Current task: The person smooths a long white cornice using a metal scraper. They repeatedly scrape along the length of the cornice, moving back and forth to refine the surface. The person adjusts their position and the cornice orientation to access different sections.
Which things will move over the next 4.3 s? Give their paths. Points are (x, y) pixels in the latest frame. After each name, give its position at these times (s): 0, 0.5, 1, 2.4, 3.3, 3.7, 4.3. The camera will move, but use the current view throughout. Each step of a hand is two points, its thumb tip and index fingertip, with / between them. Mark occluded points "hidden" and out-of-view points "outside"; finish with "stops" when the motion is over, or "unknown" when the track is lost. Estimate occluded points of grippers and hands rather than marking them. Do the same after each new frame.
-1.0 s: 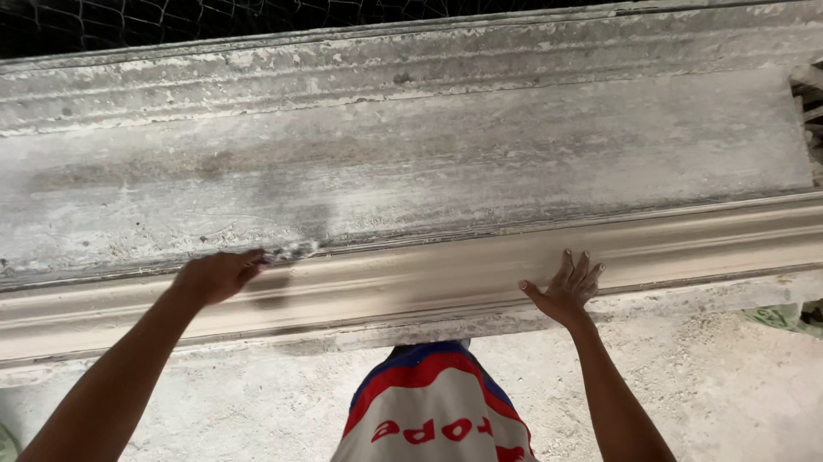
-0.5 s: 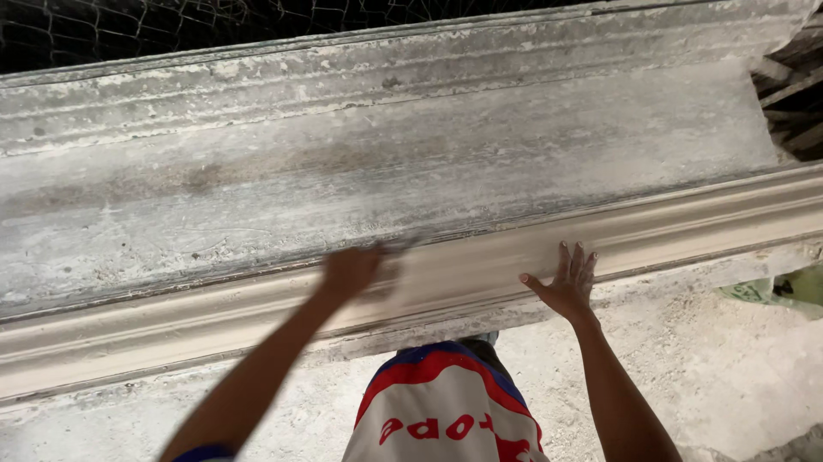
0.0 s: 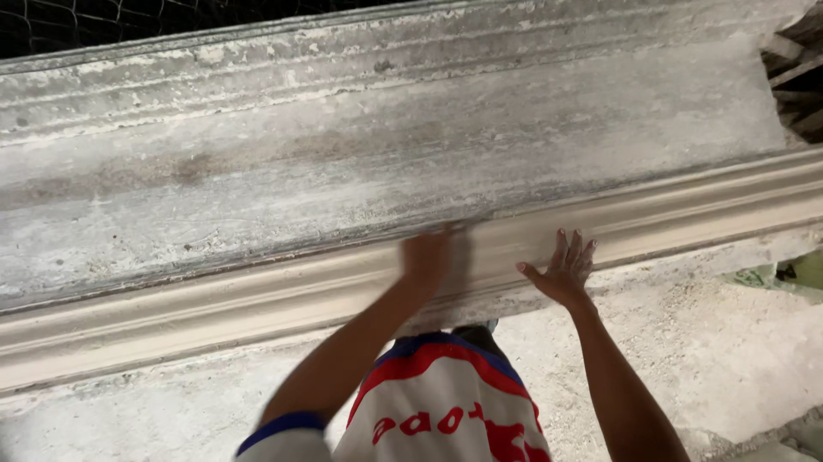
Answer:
metal scraper: (458, 227) (329, 238) (431, 219) (577, 213) (461, 224) (615, 191) (666, 194)
left hand: (439, 239)/(437, 228) (312, 253)/(314, 236) (410, 234)/(409, 229) (545, 232)/(546, 224) (461, 234)/(454, 219) (584, 211)/(582, 197) (608, 211)/(617, 196)
right hand: (520, 269)/(563, 231) (520, 267)/(564, 231) (517, 267)/(560, 232) (557, 259)/(618, 233) (687, 223)/(724, 200) (672, 229)/(718, 205) (676, 231)/(726, 206)

